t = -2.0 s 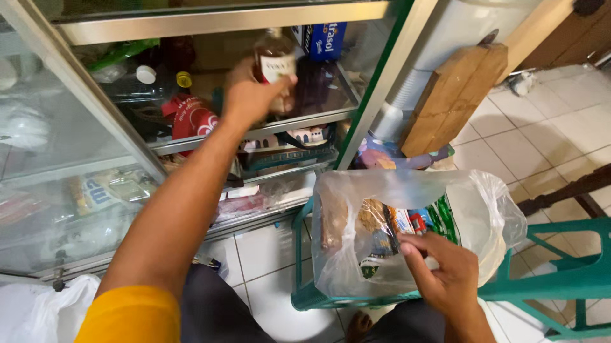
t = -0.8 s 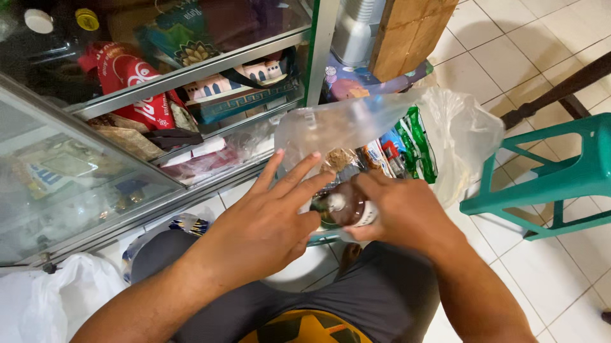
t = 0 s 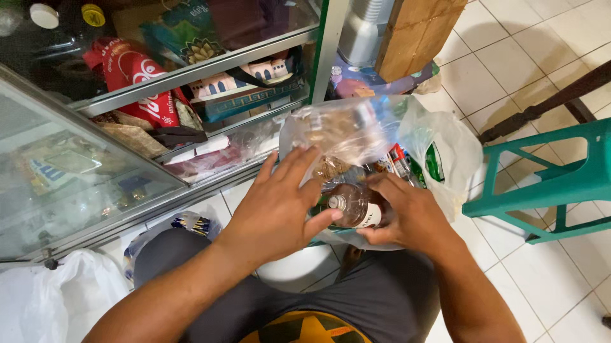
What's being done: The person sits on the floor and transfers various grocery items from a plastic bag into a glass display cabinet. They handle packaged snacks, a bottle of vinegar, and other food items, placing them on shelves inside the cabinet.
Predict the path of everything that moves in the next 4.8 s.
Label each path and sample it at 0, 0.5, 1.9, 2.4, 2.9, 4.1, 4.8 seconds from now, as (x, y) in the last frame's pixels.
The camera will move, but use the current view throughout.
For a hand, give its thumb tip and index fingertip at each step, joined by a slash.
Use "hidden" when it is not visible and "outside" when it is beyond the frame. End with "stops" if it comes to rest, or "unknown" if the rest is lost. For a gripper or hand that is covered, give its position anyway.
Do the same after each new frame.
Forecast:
vinegar bottle with white label: (357, 207) (365, 200) (353, 205) (344, 213) (347, 219) (351, 223) (351, 223)
clear plastic grocery bag: (380, 167) (378, 159) (381, 160) (382, 156) (360, 170) (374, 164) (386, 177)
left hand: (334, 219)/(313, 188) (355, 193)/(333, 179) (307, 240)/(295, 234) (311, 234)/(299, 225) (299, 227)/(301, 206) outside outside
right hand: (363, 231)/(368, 187) (366, 226)/(370, 174) (362, 229)/(351, 179) (356, 237)/(337, 191) (354, 233)/(346, 198) (380, 207)/(370, 193) (390, 194)/(384, 174)

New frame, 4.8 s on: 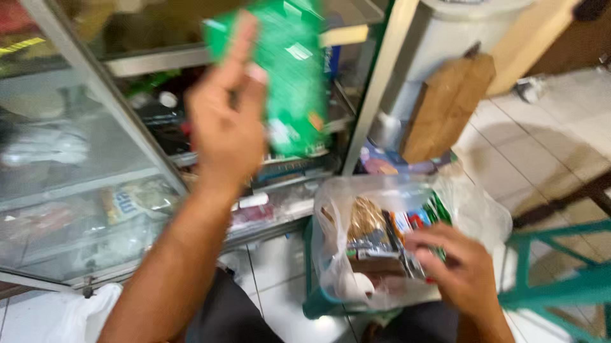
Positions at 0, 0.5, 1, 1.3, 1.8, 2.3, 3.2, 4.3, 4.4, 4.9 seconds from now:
green sauce pouch: (282, 76) (429, 242) (366, 207) (377, 225) stops
Prima bag of brown macaroni: hidden hidden hidden hidden hidden hidden hidden (155, 103) (162, 111) (248, 161)
clear plastic grocery bag: (406, 236) (406, 236) (414, 241) (401, 242) (385, 240) stops
left hand: (260, 70)/(247, 25) (386, 231)/(355, 154) (358, 222)/(352, 181) (350, 231)/(346, 189) (296, 205)/(294, 184) (143, 67)/(130, 69) (133, 63)/(126, 66) (142, 119)/(148, 114) (152, 139)/(158, 133) (236, 240)/(239, 225)
right hand: (417, 253)/(411, 236) (433, 261)/(433, 243) (359, 222)/(370, 205) (364, 247)/(367, 211) (371, 246)/(364, 223) (384, 258)/(377, 245) (398, 299)/(389, 286) (396, 310)/(387, 297) (397, 311)/(386, 298) (389, 290)/(379, 264)

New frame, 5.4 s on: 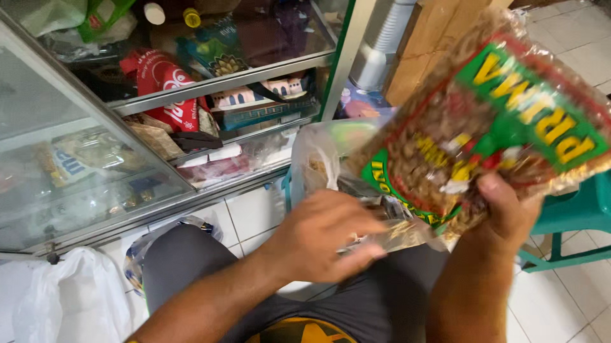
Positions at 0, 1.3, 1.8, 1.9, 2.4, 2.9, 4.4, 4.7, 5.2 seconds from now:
Prima bag of brown macaroni: (482, 133) (352, 176) stops
green rice paper packet: (103, 16) (103, 16) (103, 16) (103, 16) (103, 16) (103, 16) (263, 75) (357, 172) (198, 43)
clear plastic grocery bag: (348, 167) (369, 181) (384, 181) (387, 180) (388, 180) (371, 176) stops
left hand: (376, 246)/(374, 217) (346, 212)/(353, 185) (346, 204)/(339, 155) (347, 203)/(338, 148) (328, 217)/(323, 166) (251, 120)/(253, 99) (232, 128)/(222, 131) (346, 231)/(348, 225) (199, 75)/(204, 76)
right hand: (483, 179)/(509, 131) (351, 207)/(352, 149) (402, 162)/(408, 141) (415, 159)/(433, 130) (406, 178)/(401, 163) (390, 190)/(384, 176) (423, 204)/(420, 189) (486, 200)/(442, 159) (434, 223)/(405, 182)

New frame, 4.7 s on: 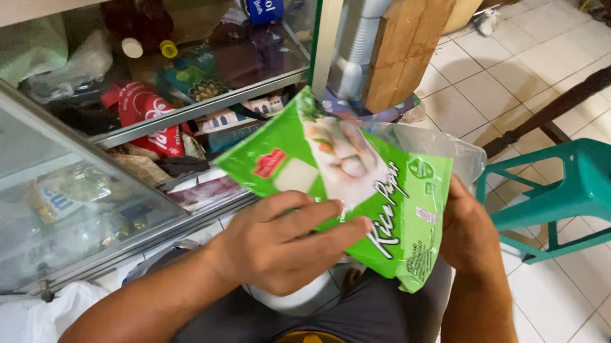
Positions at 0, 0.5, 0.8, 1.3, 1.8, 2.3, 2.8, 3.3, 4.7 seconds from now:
green rice paper packet: (344, 186) (186, 78) (86, 75) (89, 67) stops
aluminium-framed sliding glass door: (98, 197) (98, 197) (98, 197) (98, 197) (98, 197) outside outside (90, 71) (10, 208)
left hand: (336, 242)/(337, 237) (194, 106)/(198, 107) (146, 74)/(136, 57) (157, 143)/(122, 101) (42, 192)/outside outside outside outside (21, 181)/outside
right hand: (468, 204)/(426, 168) (423, 229)/(395, 192) (417, 236)/(393, 210) (363, 243)/(343, 243) (52, 201)/(49, 195) outside/(2, 121) (65, 92)/(76, 81) (192, 85)/(218, 79) (93, 164)/(64, 143)

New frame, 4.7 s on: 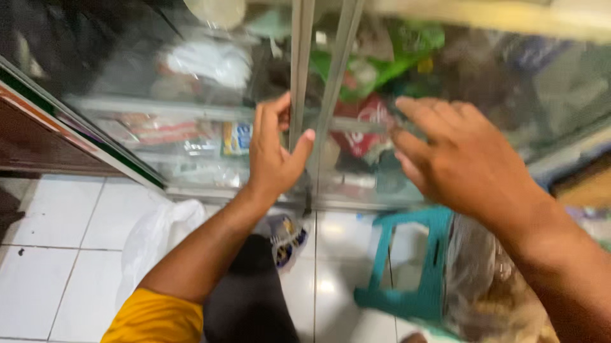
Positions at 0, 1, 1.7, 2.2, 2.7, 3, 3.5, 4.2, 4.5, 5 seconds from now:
aluminium-framed sliding glass door: (186, 86) (186, 86) (186, 86) (186, 86) (186, 86) (221, 117) (282, 141) (381, 170) (412, 164) (430, 162)
small plastic bag of dark blue sachets: (284, 238) (264, 253) (239, 270) (209, 261) (205, 256) (224, 264) (238, 269) stops
left hand: (310, 136)/(291, 96) (264, 238)/(271, 220) (243, 244)/(242, 244) (202, 243)/(210, 233) (195, 188)/(180, 168) (165, 127)/(133, 120) (217, 147)/(201, 137) (297, 157)/(274, 139) (333, 168)/(303, 147) (379, 245)/(378, 233)
right hand: (397, 160)/(392, 133) (283, 244)/(287, 237) (243, 259)/(241, 256) (199, 256)/(199, 253) (221, 261)/(226, 253) (251, 266)/(251, 242) (275, 233)/(277, 211) (320, 229)/(324, 212) (324, 216)/(328, 196) (417, 278)/(422, 263)

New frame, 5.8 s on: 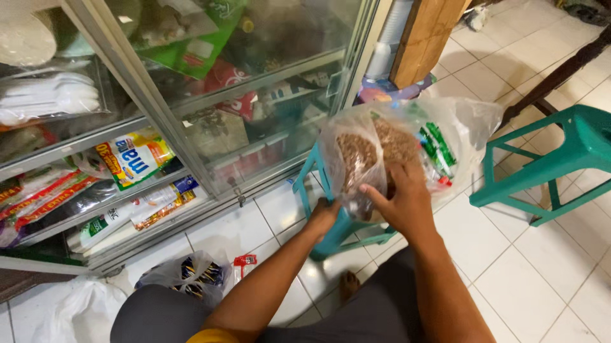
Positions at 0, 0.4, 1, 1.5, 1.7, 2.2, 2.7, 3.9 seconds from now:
clear plastic grocery bag: (401, 154) (379, 181) (356, 198) (359, 204) (359, 204) (359, 204) (359, 204) (360, 210)
teal plastic stool: (329, 214) (319, 249) (293, 252) stops
yellow seasoning packet: hidden hidden hidden outside outside outside outside (415, 216)
left hand: (340, 198)/(332, 204) (312, 210)/(311, 214) (287, 222)/(292, 214) (100, 82)/(88, 62) outside outside outside (325, 261)/(305, 234)
right hand: (364, 189)/(384, 165) (331, 191)/(347, 173) (314, 179)/(320, 166) (292, 214)/(288, 188) (286, 231)/(280, 204) (289, 244)/(289, 223) (276, 270)/(269, 247) (414, 228)/(424, 207)

